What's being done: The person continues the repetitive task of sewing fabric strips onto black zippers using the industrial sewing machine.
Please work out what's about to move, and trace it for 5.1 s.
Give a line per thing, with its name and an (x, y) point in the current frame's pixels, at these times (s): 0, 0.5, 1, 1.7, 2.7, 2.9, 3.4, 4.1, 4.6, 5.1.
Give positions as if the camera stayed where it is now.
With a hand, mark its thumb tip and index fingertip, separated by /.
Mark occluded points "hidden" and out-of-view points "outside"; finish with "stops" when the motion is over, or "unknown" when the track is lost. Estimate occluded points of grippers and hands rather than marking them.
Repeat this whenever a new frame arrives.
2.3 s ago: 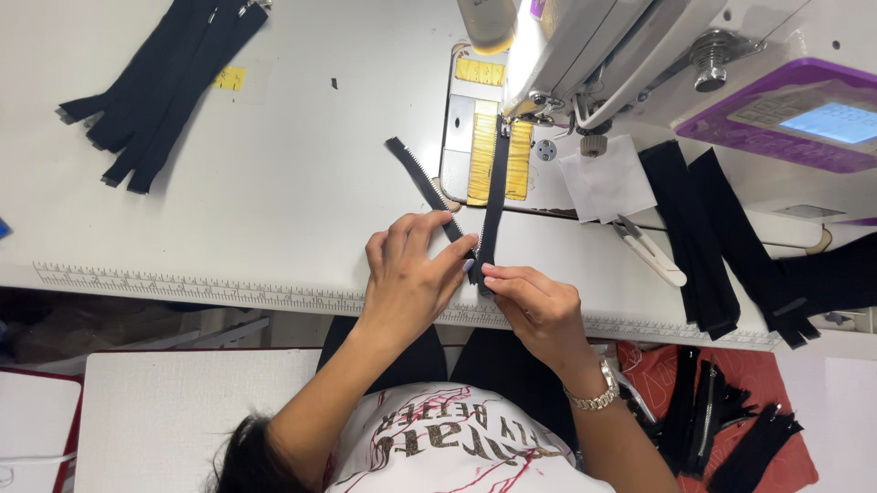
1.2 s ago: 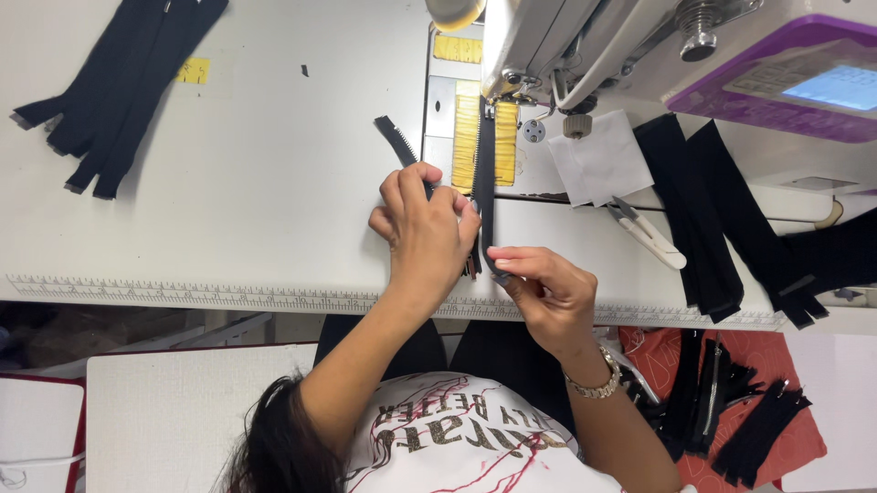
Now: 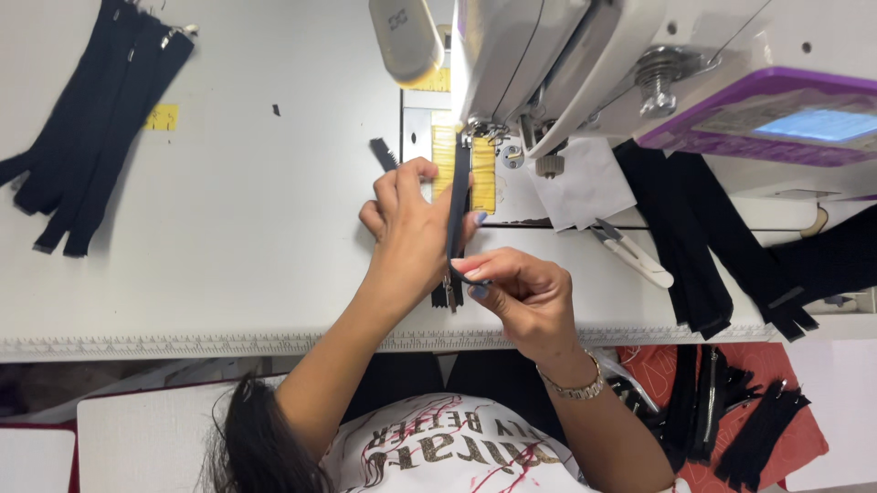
open black zipper: (447, 253) (442, 264) (448, 275) (452, 261) (406, 205) (409, 212) (413, 216) (449, 244) (454, 227) (443, 230)
narrow black fabric strip: (459, 212) (470, 225) (466, 230) (464, 222) (469, 172) (467, 172) (467, 176) (467, 203) (469, 209) (461, 202)
left hand: (476, 221)/(468, 185) (440, 232)/(457, 203) (450, 223)/(454, 198) (455, 207)/(466, 192) (453, 238)/(467, 201) (457, 238)/(471, 207) (460, 243)/(473, 206) (432, 208)/(423, 165) (446, 211)/(424, 180) (436, 199)/(434, 173)
right hand: (467, 283)/(468, 281) (465, 309)/(460, 307) (476, 312)/(471, 311) (473, 311)/(466, 311) (474, 303)/(467, 304) (471, 309)/(463, 310) (471, 307)/(466, 309) (470, 271)/(462, 269) (489, 269)/(488, 268) (475, 275)/(459, 276)

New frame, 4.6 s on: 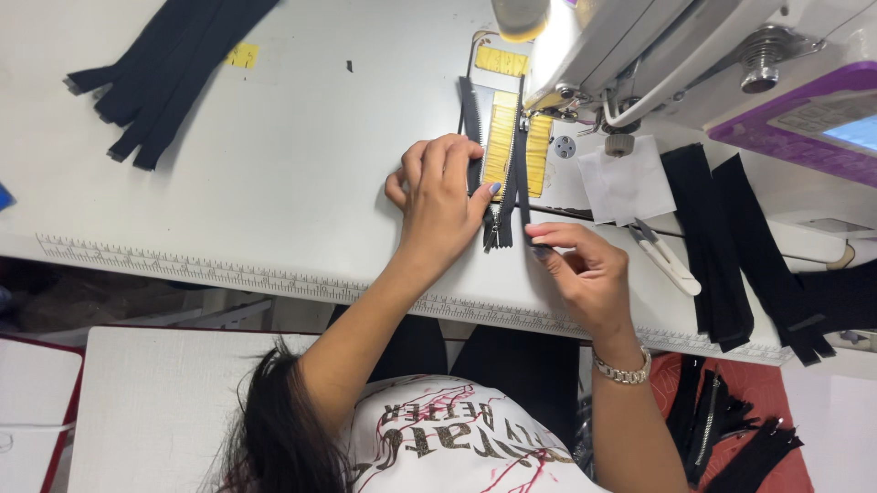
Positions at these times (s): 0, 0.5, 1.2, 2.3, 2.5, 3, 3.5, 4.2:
open black zipper: (499, 205) (488, 205) (480, 138) (472, 146) (473, 148) (507, 196) (503, 196) (469, 137)
narrow black fabric strip: (522, 185) (514, 178) (517, 182) (521, 159) (523, 160) (535, 179) (525, 178) (523, 182)
left hand: (493, 189)/(478, 155) (487, 175)/(490, 149) (506, 187)/(517, 173) (509, 206)/(518, 184) (502, 213)/(518, 190) (501, 206)/(505, 172) (500, 210)/(510, 172) (518, 183)/(526, 175)
right hand: (532, 246)/(532, 244) (515, 251)/(501, 249) (504, 247)/(497, 244) (507, 250)/(498, 245) (515, 249)/(506, 243) (560, 230)/(560, 230) (529, 241)/(528, 241) (519, 246)/(506, 247)

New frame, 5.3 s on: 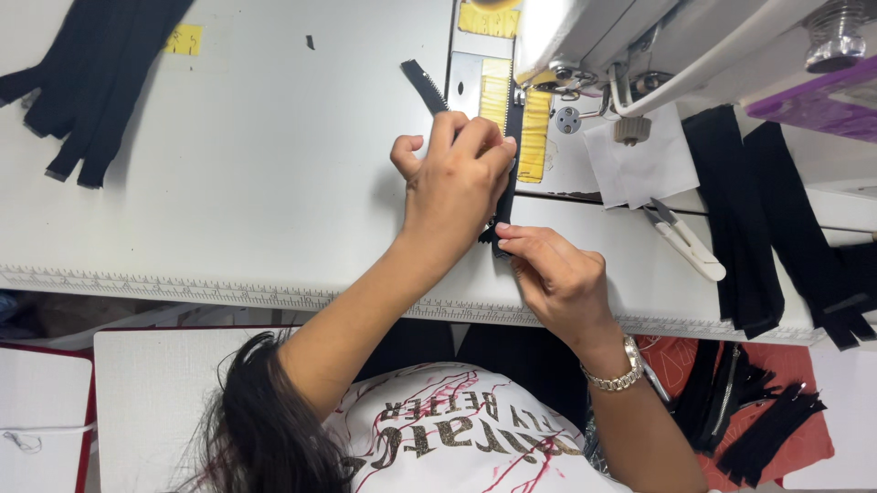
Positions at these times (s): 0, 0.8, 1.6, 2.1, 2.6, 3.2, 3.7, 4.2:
open black zipper: (438, 107) (462, 153) (435, 105) (460, 157) (465, 149) (483, 146) (476, 138) (477, 131)
narrow black fabric strip: (513, 157) (512, 137) (514, 157) (511, 143) (513, 133) stops
left hand: (500, 159)/(509, 156) (507, 198)/(513, 176) (500, 150)/(510, 147) (496, 212)/(513, 184) (501, 213)/(512, 171) (476, 167)/(479, 136) (483, 182)/(503, 166) (488, 183)/(502, 166)
right hand: (510, 246)/(495, 248) (511, 247)/(505, 255) (511, 244)/(498, 247) (512, 247)/(500, 251) (513, 234)/(509, 237) (513, 211)/(503, 207) (510, 206)/(505, 206) (515, 202)/(509, 200)

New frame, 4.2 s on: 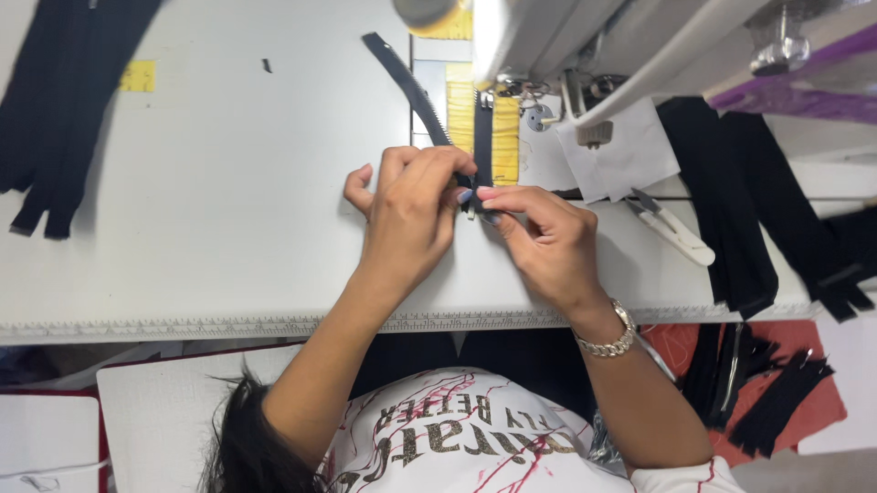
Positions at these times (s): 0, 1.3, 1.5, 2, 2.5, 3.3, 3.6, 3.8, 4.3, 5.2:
open black zipper: (444, 140) (442, 141) (440, 120) (453, 114) (454, 108) (461, 107) (459, 105) (462, 104) (452, 87) (460, 68)
narrow black fabric strip: (484, 144) (480, 128) (483, 117) (480, 124) (481, 122) (492, 128) (488, 125) (480, 125) (477, 108) (478, 100)
left hand: (462, 190)/(474, 172) (469, 199)/(486, 167) (471, 176)/(488, 149) (410, 139)/(452, 114) (452, 163)/(481, 145) (444, 163)/(462, 176) (455, 166)/(470, 155) (456, 172)/(473, 159) (474, 145)/(485, 136) (428, 147)/(465, 129)
right hand: (489, 209)/(482, 208) (486, 211)/(482, 213) (487, 197)/(482, 197) (487, 163)/(480, 162) (494, 178)/(486, 171) (516, 146)/(509, 134) (523, 130)/(515, 126) (502, 148)/(490, 138) (487, 165)/(478, 160) (503, 149)/(484, 122)

